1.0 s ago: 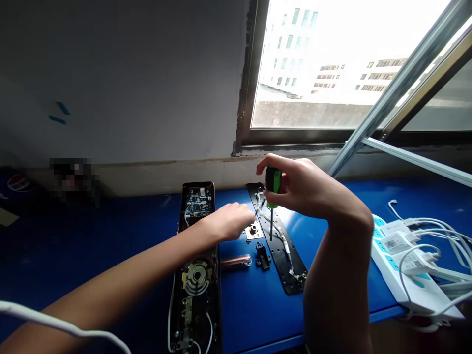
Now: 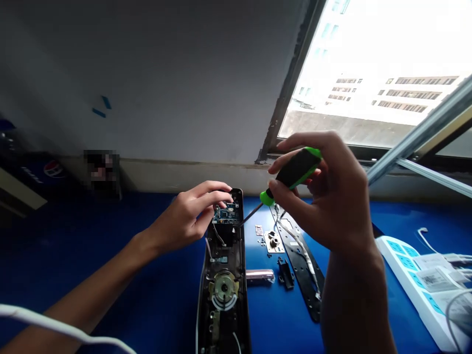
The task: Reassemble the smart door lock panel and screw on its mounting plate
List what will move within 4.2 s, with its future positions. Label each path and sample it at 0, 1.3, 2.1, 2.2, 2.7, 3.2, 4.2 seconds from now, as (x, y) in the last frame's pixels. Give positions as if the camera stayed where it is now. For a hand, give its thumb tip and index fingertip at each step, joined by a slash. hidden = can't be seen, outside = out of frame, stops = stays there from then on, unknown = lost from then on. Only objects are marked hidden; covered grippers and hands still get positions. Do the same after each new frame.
green and black screwdriver: (284, 181) (215, 178) (207, 191) (211, 190) (217, 187) stops
left hand: (213, 205)/(234, 203) (190, 204)/(201, 191) (208, 225)/(212, 192) (208, 225)/(212, 193) (207, 225)/(214, 195) stops
right hand: (273, 185)/(273, 156) (216, 183)/(201, 159) (203, 195)/(187, 176) (205, 194)/(197, 181) (217, 192)/(199, 167) (214, 192)/(201, 174) (214, 192)/(197, 174)

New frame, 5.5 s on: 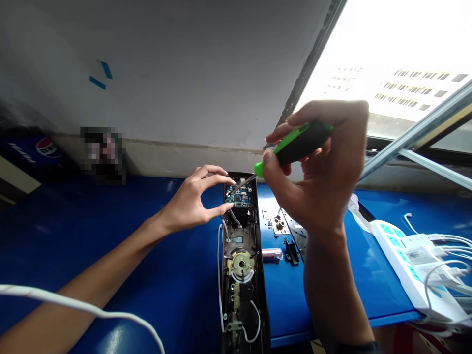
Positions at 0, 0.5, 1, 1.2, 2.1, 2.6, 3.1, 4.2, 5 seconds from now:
green and black screwdriver: (286, 152) (334, 150) (309, 189) (315, 190) (335, 156) (290, 140) (287, 135) (284, 147) (283, 145)
left hand: (232, 205)/(235, 185) (243, 200)/(248, 198) (270, 212)/(271, 217) (267, 211)/(271, 220) (265, 198)/(269, 186) (253, 197)/(255, 182) stops
right hand: (271, 158)/(287, 135) (309, 157)/(338, 126) (305, 192)/(299, 174) (310, 193)/(308, 178) (322, 158)/(336, 130) (280, 146)/(289, 119) (277, 147)/(282, 108) (273, 149)/(272, 132) (269, 148)/(274, 128)

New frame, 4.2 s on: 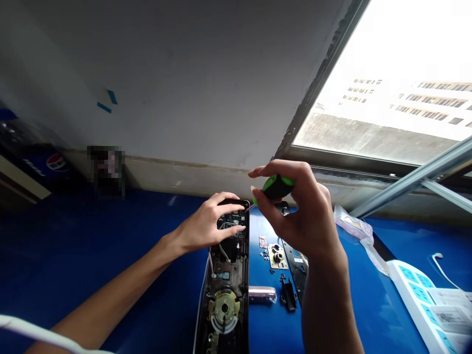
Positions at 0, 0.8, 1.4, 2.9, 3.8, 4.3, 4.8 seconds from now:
green and black screwdriver: (272, 191) (273, 186) (274, 185) (282, 191) (276, 190) (277, 187) (278, 192)
right hand: (262, 190)/(259, 174) (258, 186)/(262, 169) (258, 189)/(266, 165) (266, 193)/(275, 178) (258, 195)/(266, 171) (263, 196)/(271, 165) (267, 193)/(270, 167)

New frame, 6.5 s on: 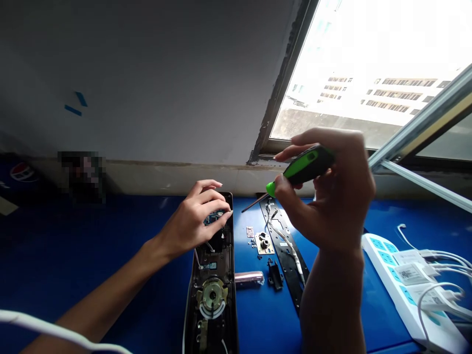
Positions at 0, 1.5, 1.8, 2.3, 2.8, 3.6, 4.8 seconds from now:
green and black screwdriver: (291, 175) (284, 191) (254, 170) (209, 171) (208, 171) (210, 172) (207, 177)
left hand: (229, 213)/(231, 214) (235, 217)/(240, 216) (201, 202)/(212, 196) (197, 201)/(206, 200) (201, 205)/(206, 203) (204, 214)/(205, 198) (203, 214)/(206, 196)
right hand: (279, 183)/(289, 154) (278, 199)/(274, 168) (244, 181)/(259, 141) (205, 182)/(203, 146) (198, 178)/(205, 146) (204, 180)/(202, 140) (201, 184)/(195, 161)

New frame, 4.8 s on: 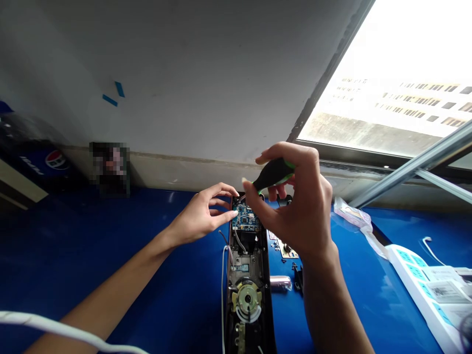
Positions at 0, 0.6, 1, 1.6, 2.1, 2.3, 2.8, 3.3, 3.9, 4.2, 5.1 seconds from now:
green and black screwdriver: (267, 178) (267, 178) (269, 177) (282, 175) (352, 178) (356, 187) (350, 219) (363, 218) (331, 216) (315, 213) (309, 212)
left hand: (238, 214)/(238, 195) (239, 214)/(239, 196) (239, 213)/(238, 195) (239, 213)/(238, 196) (240, 207)/(244, 206) (256, 222)/(265, 220) (283, 232)/(285, 241) (281, 235)/(285, 244) (273, 244)/(274, 209) (276, 248)/(262, 203) (275, 247)/(253, 210)
right hand: (255, 185)/(260, 160) (256, 185)/(259, 157) (258, 184)/(261, 157) (273, 182)/(276, 157) (316, 185)/(351, 153) (327, 194)/(343, 158) (332, 220)/(319, 197) (344, 220)/(332, 199) (314, 217)/(307, 197) (304, 218)/(295, 197) (296, 216)/(290, 197)

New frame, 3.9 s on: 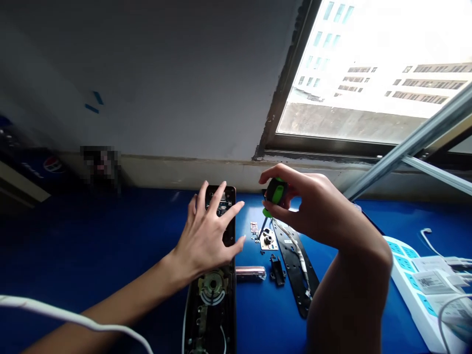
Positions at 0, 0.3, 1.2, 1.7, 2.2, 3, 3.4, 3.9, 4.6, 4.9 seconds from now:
green and black screwdriver: (272, 202) (258, 200) (252, 199) (252, 199) (252, 199) (254, 195) (246, 195) (254, 225) (243, 255) (240, 264)
open black smart lock panel with handle: (212, 285) (211, 287) (211, 286) (211, 285) (211, 285) (205, 260) (208, 251) (206, 260) stops
left hand: (241, 235)/(243, 202) (242, 238)/(231, 196) (240, 237)/(226, 203) (240, 238)/(226, 204) (240, 239)/(228, 203) (230, 216)/(224, 181) (231, 207)/(224, 176) (223, 232)/(234, 227) (229, 242)/(238, 240) (214, 236)/(217, 235)
right hand: (269, 206)/(260, 186) (258, 206)/(249, 187) (251, 205)/(244, 187) (251, 205)/(243, 187) (251, 205)/(243, 187) (254, 200)/(246, 184) (245, 201)/(240, 188) (253, 223)/(254, 219) (239, 252)/(243, 246) (238, 230)/(247, 237)

